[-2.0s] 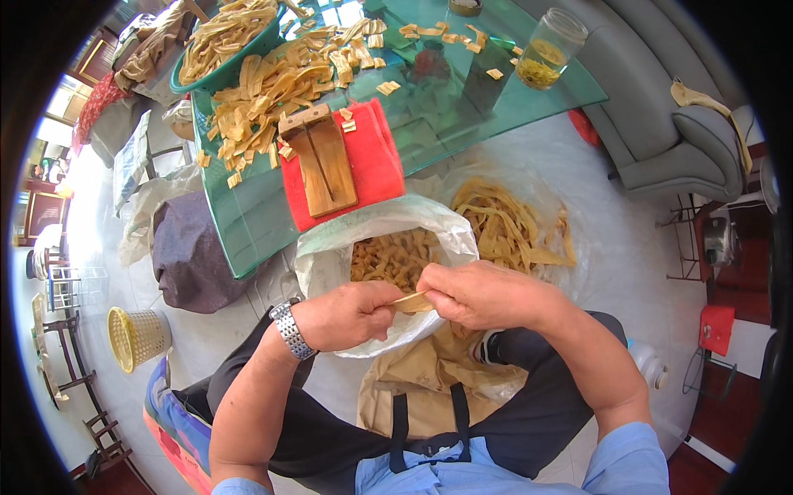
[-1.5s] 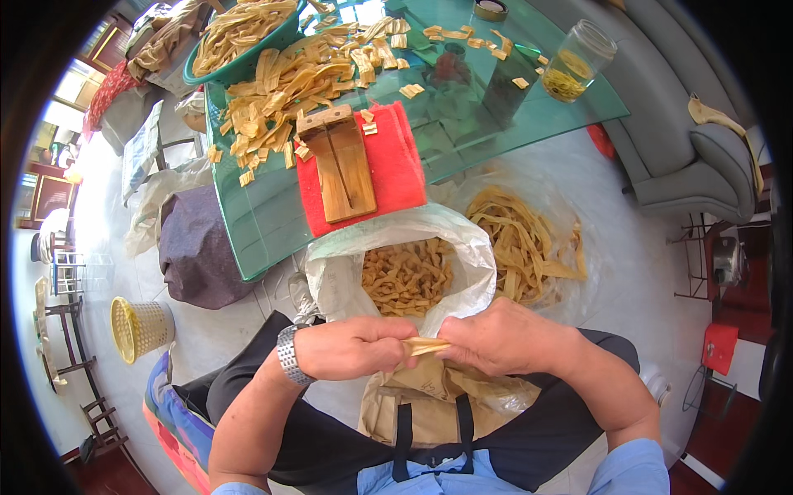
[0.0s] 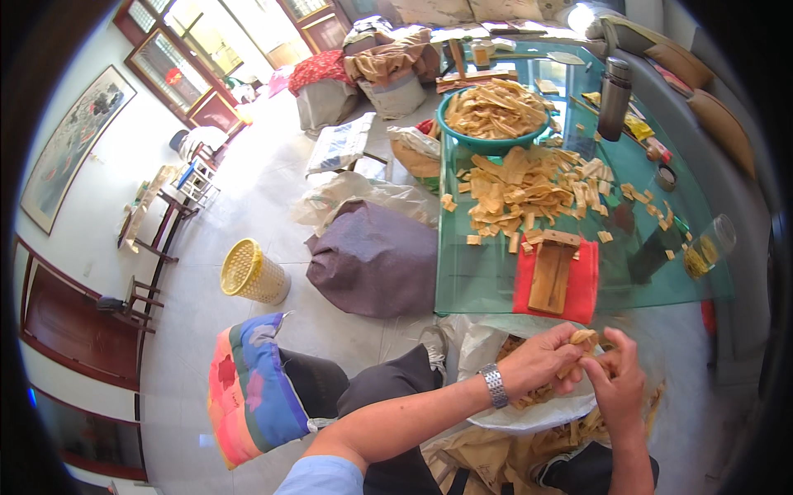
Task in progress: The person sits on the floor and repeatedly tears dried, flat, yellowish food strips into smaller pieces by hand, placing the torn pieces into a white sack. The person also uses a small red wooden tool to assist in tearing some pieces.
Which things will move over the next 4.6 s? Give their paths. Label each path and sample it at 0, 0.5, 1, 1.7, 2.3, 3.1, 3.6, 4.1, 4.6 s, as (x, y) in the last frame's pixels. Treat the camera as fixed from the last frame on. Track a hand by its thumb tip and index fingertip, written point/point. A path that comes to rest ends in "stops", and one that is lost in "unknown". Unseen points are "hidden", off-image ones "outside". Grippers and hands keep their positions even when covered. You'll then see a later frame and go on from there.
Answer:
long yellowish tofu skin strip: (582, 339) (578, 343) (565, 349) (553, 380) (558, 411) (554, 398) (540, 437) (530, 427) (543, 394)
left hand: (579, 343)/(583, 346) (569, 354)/(574, 340) (566, 346)/(577, 343) (554, 359)/(554, 367) (557, 422)/(537, 435) (554, 409)/(538, 410) (523, 445)/(500, 444) (537, 418)/(542, 414) (524, 373)/(524, 380)
right hand: (587, 359)/(597, 333) (580, 350)/(581, 351) (563, 368)/(578, 365) (567, 381)/(564, 373) (562, 415)/(574, 413) (559, 407)/(562, 401) (555, 444)/(558, 440) (535, 436)/(544, 429) (559, 415)/(573, 415)

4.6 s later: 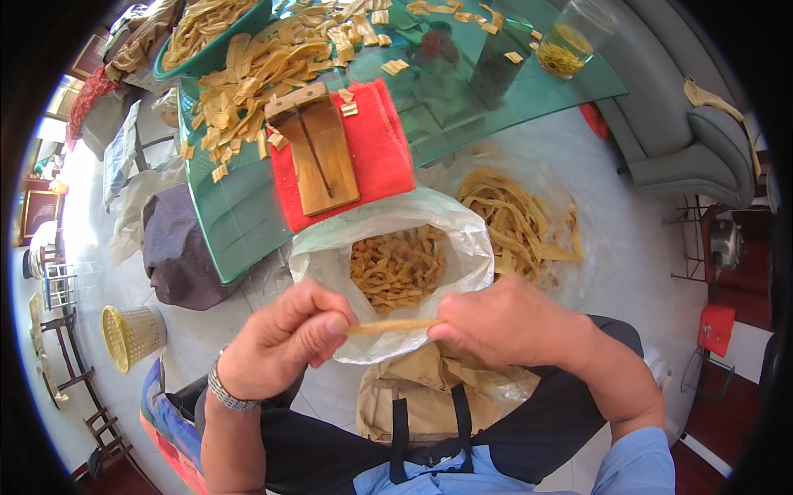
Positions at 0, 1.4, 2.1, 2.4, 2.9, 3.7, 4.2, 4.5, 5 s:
long yellowish tofu skin strip: (392, 325) (400, 251) (438, 318) (421, 306) (406, 306) (401, 312) (348, 199) (332, 141) (355, 191)
left hand: (336, 320)/(348, 323) (380, 283)/(405, 252) (415, 339)/(414, 320) (389, 338)/(377, 334) (397, 325)/(390, 312) (386, 319)/(389, 337) (299, 214)/(318, 212) (290, 153)/(299, 150) (314, 196)/(317, 195)
right hand: (437, 337)/(461, 325) (405, 257)/(397, 254) (433, 333)/(436, 324) (456, 296)/(446, 294) (435, 299)/(440, 292) (416, 329)/(417, 315) (382, 202)/(377, 176) (365, 141)/(374, 132) (387, 185)/(380, 171)

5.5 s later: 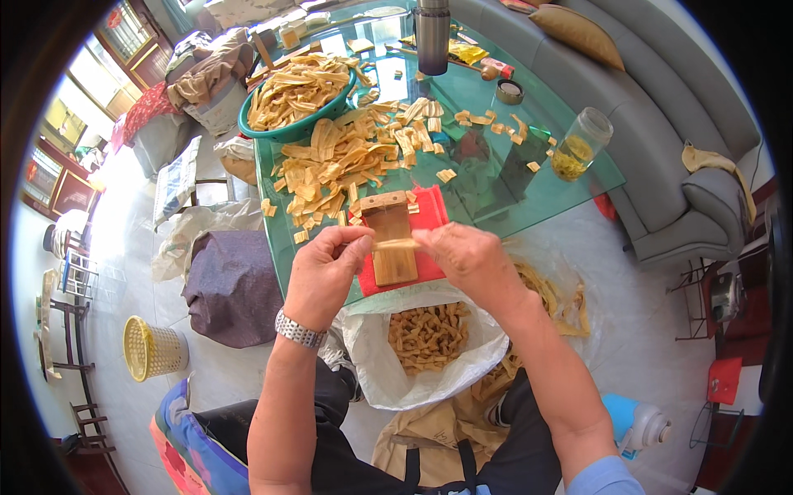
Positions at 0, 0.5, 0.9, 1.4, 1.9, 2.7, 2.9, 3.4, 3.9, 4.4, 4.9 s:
long yellowish tofu skin strip: (396, 245) (415, 275) (412, 344) (402, 378) (402, 393) (462, 334) (451, 346) (451, 333) (440, 302) (464, 280) (435, 316)
left hand: (366, 241)/(369, 237) (378, 269)/(376, 281) (420, 248)/(458, 265) (436, 266)/(452, 280) (450, 297)/(457, 304) (459, 349)/(463, 355) (450, 358)/(440, 373) (422, 322)/(435, 334) (395, 292)/(401, 299) (437, 323)/(441, 313) (428, 309)/(443, 306)
right hand: (431, 251)/(422, 236) (435, 274)/(433, 269) (432, 330)/(422, 325) (415, 369)/(411, 354) (424, 380)/(417, 375) (451, 366)/(438, 295) (456, 361)/(450, 344) (477, 342)/(486, 339) (483, 312)/(480, 337) (486, 295)/(455, 285) (452, 313)/(461, 263)

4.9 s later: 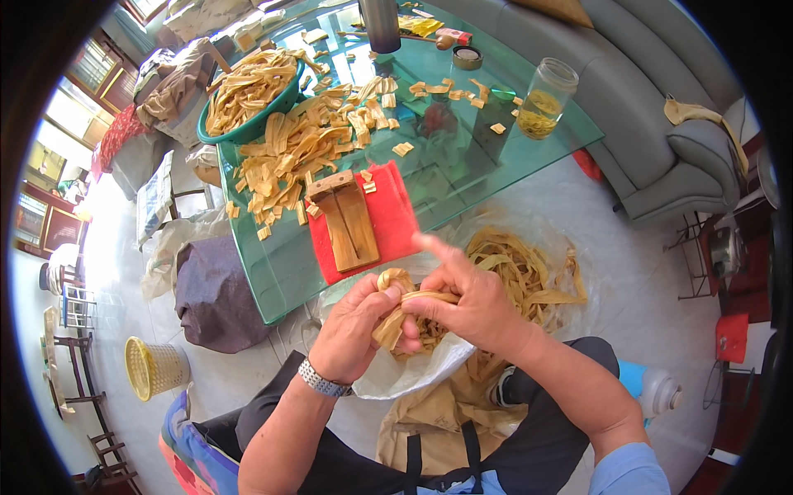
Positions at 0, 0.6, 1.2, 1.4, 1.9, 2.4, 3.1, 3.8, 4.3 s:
long yellowish tofu skin strip: (399, 298) (404, 288) (402, 298) (403, 307) (422, 311) (398, 333) (415, 357) (408, 349) (403, 321)
left hand: (391, 292)/(408, 286) (393, 301)/(399, 284) (396, 297)/(395, 284) (397, 302)/(398, 288) (403, 331)/(401, 341) (393, 329)/(392, 319) (410, 376)/(392, 375) (393, 317)/(414, 333) (379, 309)/(401, 328)
right hand: (417, 293)/(419, 238) (414, 287)/(413, 281) (411, 321)/(421, 301) (406, 330)/(419, 300) (437, 310)/(427, 316) (416, 332)/(418, 312) (428, 360)/(455, 348) (430, 363)/(439, 353) (425, 331)/(440, 321)

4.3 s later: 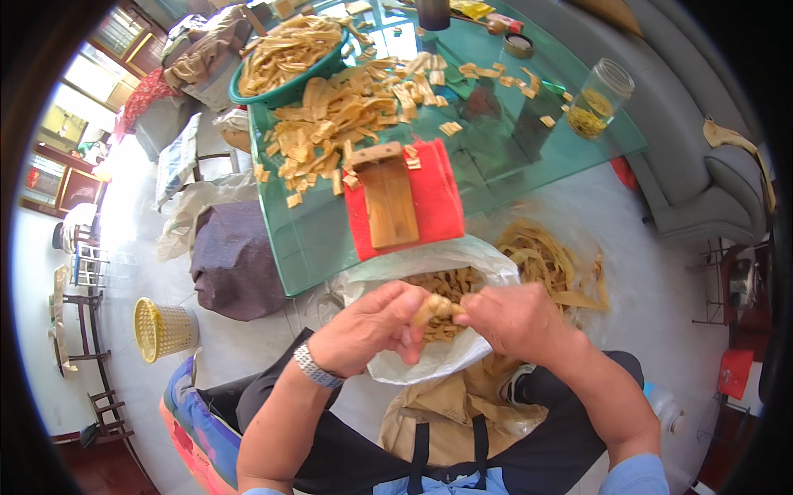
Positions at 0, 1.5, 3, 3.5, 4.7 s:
long yellowish tofu skin strip: (439, 308) (418, 321) (455, 280) (447, 306) (471, 337)
left hand: (417, 293)/(435, 315) (390, 285)/(395, 306) (464, 310)/(478, 291) (439, 303)/(452, 295) (433, 357)/(420, 352)
right hand: (459, 321)/(476, 313) (454, 323)/(466, 315) (474, 312)/(453, 264) (456, 303)/(444, 290) (497, 335)/(493, 336)

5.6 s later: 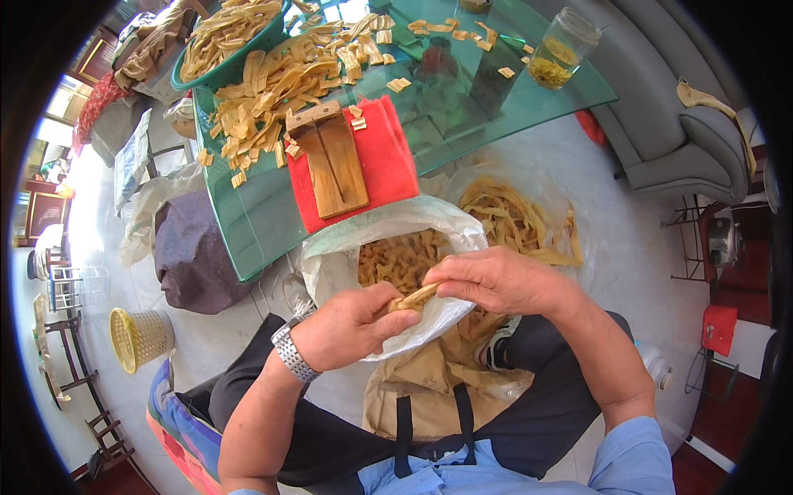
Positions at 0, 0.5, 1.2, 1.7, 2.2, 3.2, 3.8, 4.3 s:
long yellowish tofu skin strip: (415, 297) (404, 318) (341, 152) (366, 189) (341, 187) (382, 245) (398, 257) (459, 211)
left hand: (417, 313)/(395, 328) (404, 328)/(394, 338) (305, 153)/(311, 154) (337, 206)/(329, 197) (309, 182)/(311, 183) (372, 246)/(378, 255) (374, 257)/(388, 254) (412, 273)/(422, 246)
right hand: (441, 298)/(432, 281) (416, 329)/(430, 312) (366, 158)/(381, 150) (390, 187)/(395, 184) (379, 187)/(369, 175) (396, 242)/(386, 232) (415, 264)/(434, 256) (491, 208)/(447, 229)

